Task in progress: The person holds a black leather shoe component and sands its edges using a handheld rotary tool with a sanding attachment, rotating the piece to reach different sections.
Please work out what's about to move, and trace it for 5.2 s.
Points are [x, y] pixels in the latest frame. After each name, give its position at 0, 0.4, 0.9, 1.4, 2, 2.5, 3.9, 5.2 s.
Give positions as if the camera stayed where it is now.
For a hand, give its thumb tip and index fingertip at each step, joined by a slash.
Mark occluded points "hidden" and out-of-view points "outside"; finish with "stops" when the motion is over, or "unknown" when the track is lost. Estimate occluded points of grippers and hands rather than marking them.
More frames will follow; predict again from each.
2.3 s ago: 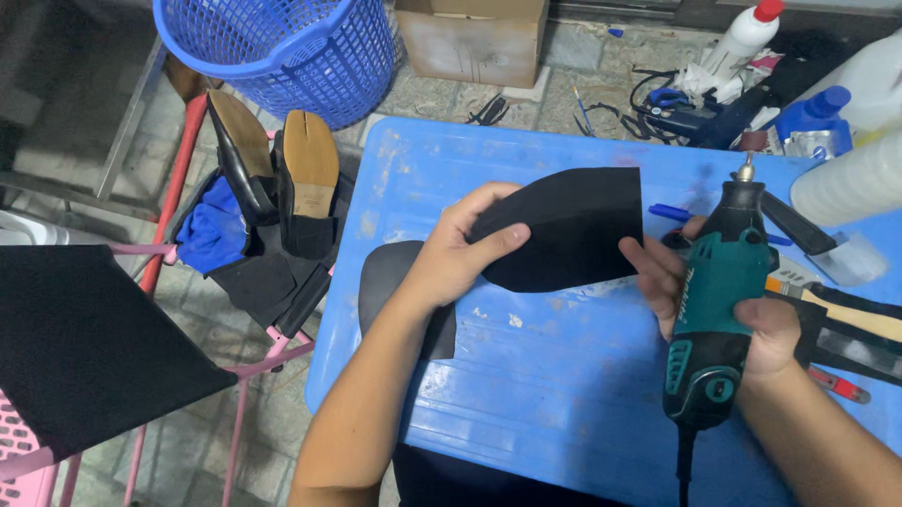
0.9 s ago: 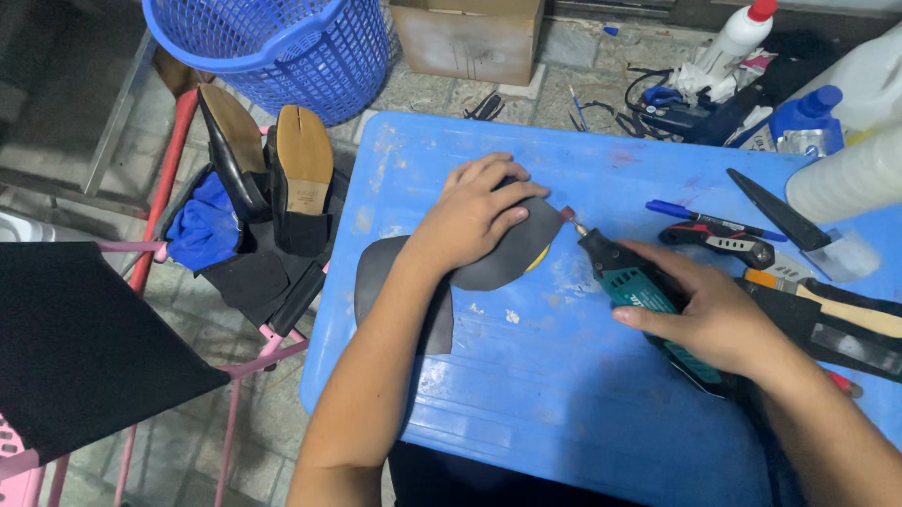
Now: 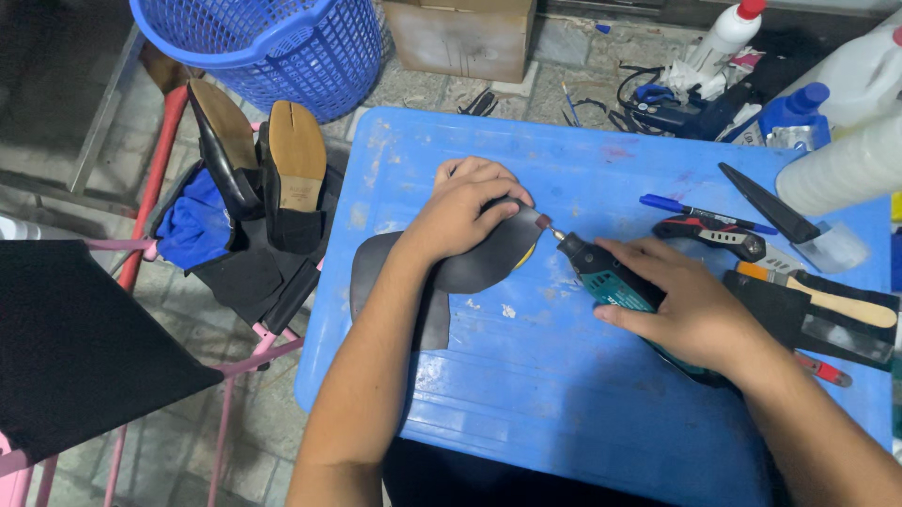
teal and black rotary tool: [631, 300] [619, 322] [641, 309] [630, 325] [634, 321] [644, 314] [619, 329] [626, 320]
right hand: [599, 317]/[597, 242] [589, 345]/[569, 267] [609, 328]/[597, 253] [600, 340]/[585, 263] [604, 335]/[590, 264] [615, 327]/[605, 253] [586, 343]/[572, 267] [598, 338]/[584, 261]

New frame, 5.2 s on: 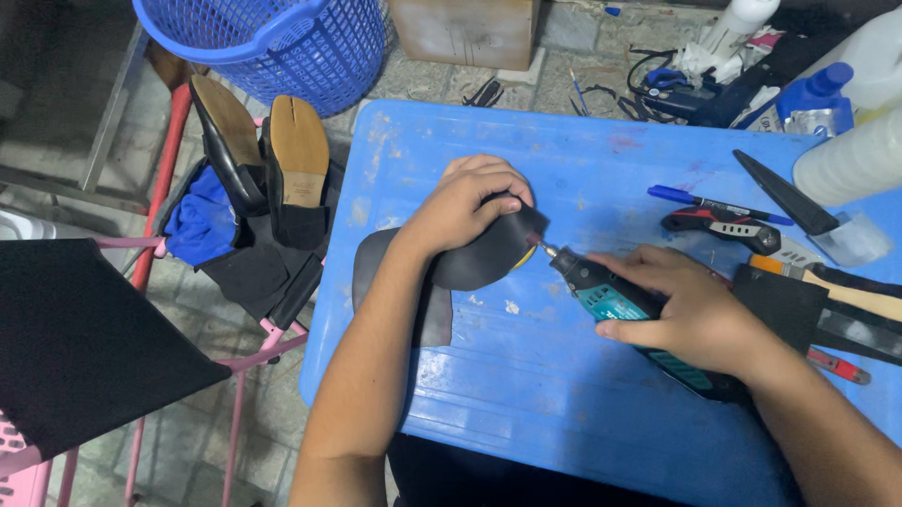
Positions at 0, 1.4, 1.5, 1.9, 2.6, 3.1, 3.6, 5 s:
black leather shoe piece: [490, 248] [493, 246] [494, 247] [495, 246] [495, 244] [495, 245] [494, 244] [496, 228]
teal and black rotary tool: [629, 317] [620, 335] [618, 339] [638, 311] [620, 331] [628, 326] [624, 328] [637, 315]
left hand: [520, 209]/[524, 205] [521, 209]/[531, 204] [521, 208]/[531, 201] [521, 201]/[521, 194] [521, 200]/[521, 195] [522, 201]/[522, 195] [519, 202]/[519, 195] [515, 181]/[519, 155]
right hand: [601, 335]/[586, 257] [585, 351]/[566, 276] [588, 354]/[563, 278] [614, 320]/[596, 254] [591, 338]/[570, 275] [596, 335]/[578, 276] [595, 335]/[579, 276] [608, 321]/[590, 260]

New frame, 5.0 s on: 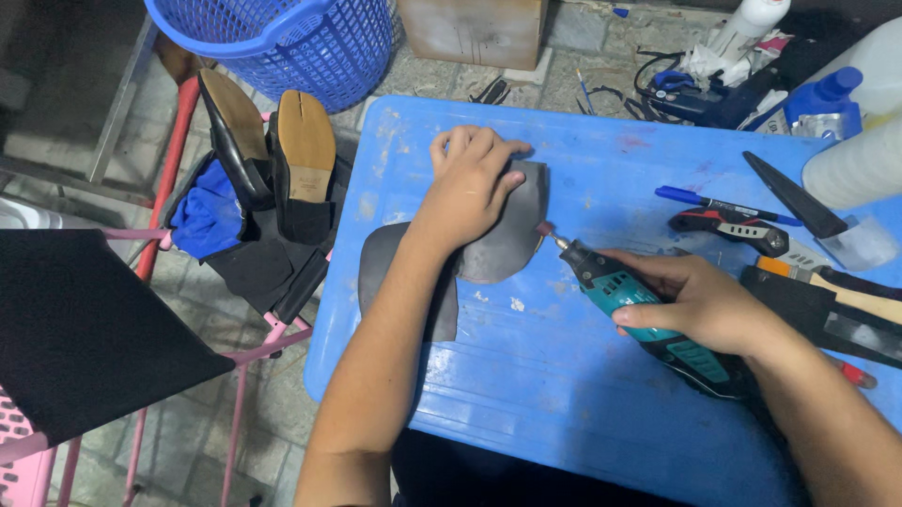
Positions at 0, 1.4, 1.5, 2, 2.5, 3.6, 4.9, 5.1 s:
black leather shoe piece: [503, 224] [507, 222] [506, 223] [521, 211] [524, 210] [514, 221] stops
teal and black rotary tool: [643, 313] [634, 319] [627, 329] [662, 302] [645, 308] [639, 316] [636, 328] [644, 318]
left hand: [522, 178]/[527, 151] [531, 180]/[529, 165] [532, 180]/[529, 166] [558, 158]/[551, 156] [567, 170]/[552, 162] [573, 167]/[537, 166] [563, 151]/[529, 158] [563, 151]/[529, 159]
right hand: [614, 318]/[596, 258] [602, 322]/[585, 269] [597, 334]/[577, 274] [640, 315]/[618, 245] [610, 309]/[596, 252] [611, 325]/[590, 260] [607, 338]/[590, 274] [614, 325]/[603, 261]

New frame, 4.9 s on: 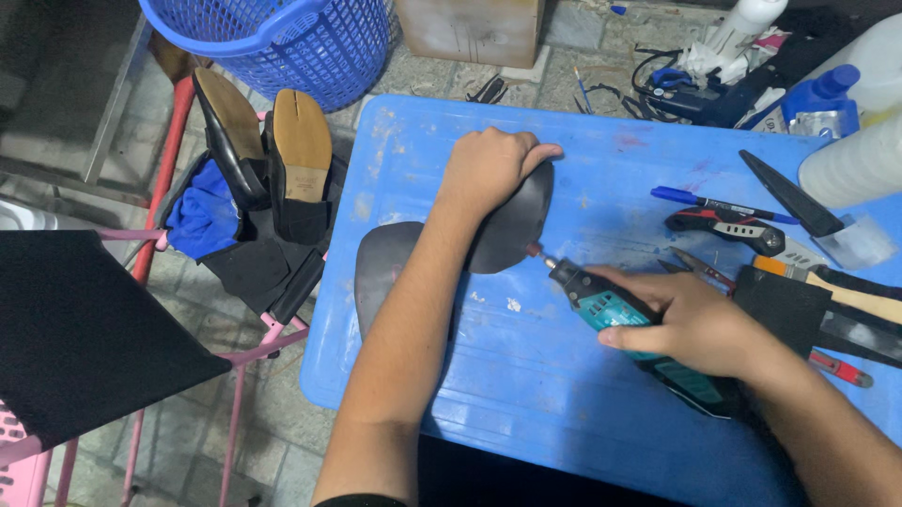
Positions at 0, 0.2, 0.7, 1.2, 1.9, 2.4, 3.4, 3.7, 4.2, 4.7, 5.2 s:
black leather shoe piece: [510, 217] [509, 217] [509, 212] [491, 214] [496, 197] [496, 198] [497, 206] [488, 214] [489, 236] stops
teal and black rotary tool: [633, 330] [641, 319] [632, 329] [636, 308] [634, 298] [629, 303] [642, 304] [652, 291] [645, 290] [638, 299] [633, 300]
left hand: [559, 152]/[526, 158] [559, 152]/[526, 159] [554, 140]/[521, 145] [520, 183]/[512, 157] [517, 154]/[508, 127] [517, 160]/[507, 131] [509, 163]/[507, 137] [504, 158]/[509, 156] [511, 196]/[514, 187] [525, 200]/[526, 187] [526, 200]/[531, 189]
right hand: [603, 340]/[586, 275] [611, 327]/[599, 262] [604, 339]/[588, 271] [600, 323]/[597, 243] [595, 309]/[594, 232] [589, 317]/[586, 245] [615, 317]/[610, 248] [639, 296]/[618, 233] [629, 286]/[615, 236] [618, 311]/[610, 244] [608, 311]/[597, 239]

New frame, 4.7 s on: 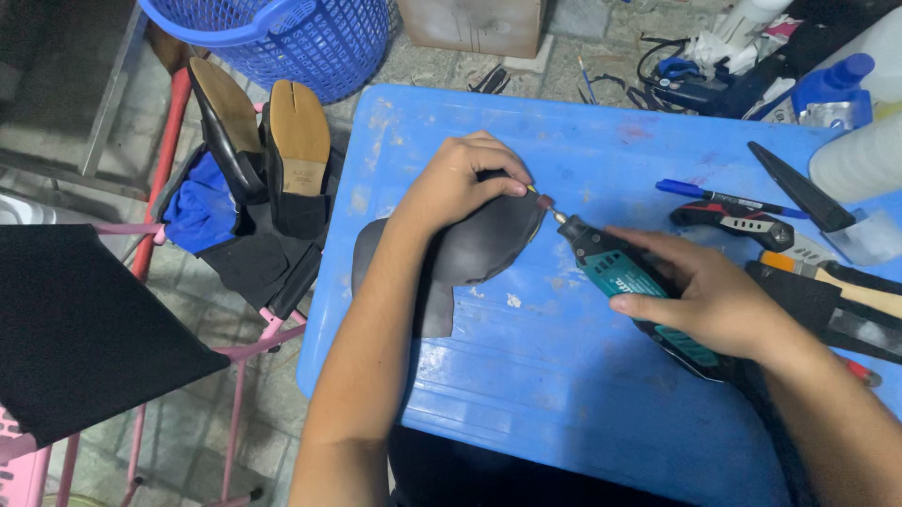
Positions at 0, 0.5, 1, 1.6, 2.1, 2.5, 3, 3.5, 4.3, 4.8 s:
teal and black rotary tool: [638, 294] [632, 296] [625, 308] [635, 301] [634, 297] [630, 309] [642, 289] [639, 291] [638, 295] [619, 327]
right hand: [617, 307]/[610, 238] [607, 306]/[596, 233] [599, 318]/[584, 250] [606, 301]/[592, 245] [607, 297]/[593, 245] [605, 307]/[582, 252] [616, 288]/[602, 237] [617, 291]/[595, 237] [614, 295]/[596, 239] [596, 327]/[571, 269]

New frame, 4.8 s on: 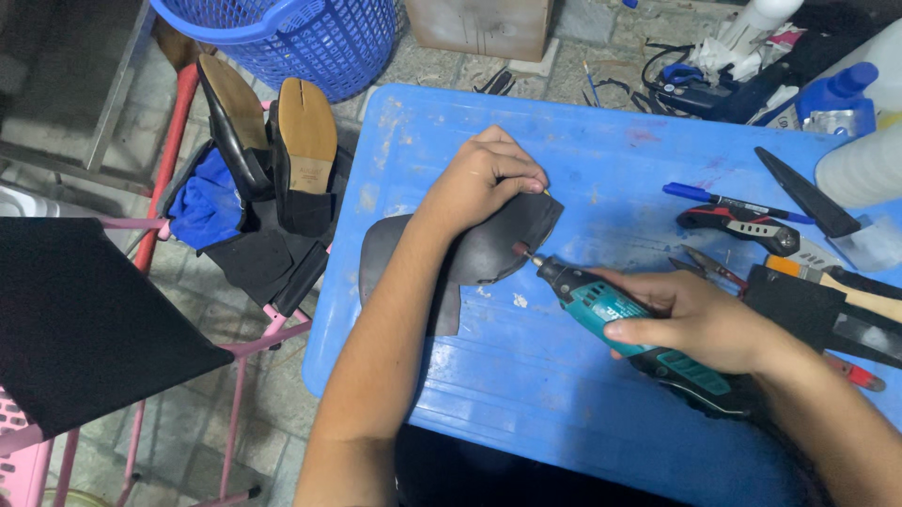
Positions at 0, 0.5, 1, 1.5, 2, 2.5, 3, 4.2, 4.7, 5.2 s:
black leather shoe piece: [503, 234] [505, 233] [505, 233] [505, 234] [507, 229] [507, 228] [507, 228] [512, 212] [501, 196] [515, 199]
teal and black rotary tool: [630, 330] [638, 316] [634, 325] [629, 335] [649, 308] [644, 313] [645, 314] [660, 284] [656, 284] [641, 297]
left hand: [539, 189]/[542, 180] [540, 185]/[543, 178] [540, 186]/[541, 178] [539, 182]/[539, 175] [536, 172]/[534, 167] [534, 172]/[533, 168] [534, 172]/[534, 168] [525, 178]/[516, 164] [521, 166]/[517, 150] [527, 183]/[500, 130]
right hand: [607, 329]/[582, 271] [614, 315]/[592, 259] [611, 327]/[587, 271] [607, 338]/[584, 280] [630, 313]/[608, 256] [625, 320]/[595, 262] [624, 323]/[595, 264] [686, 279]/[624, 270] [681, 282]/[623, 268] [641, 294]/[603, 247]

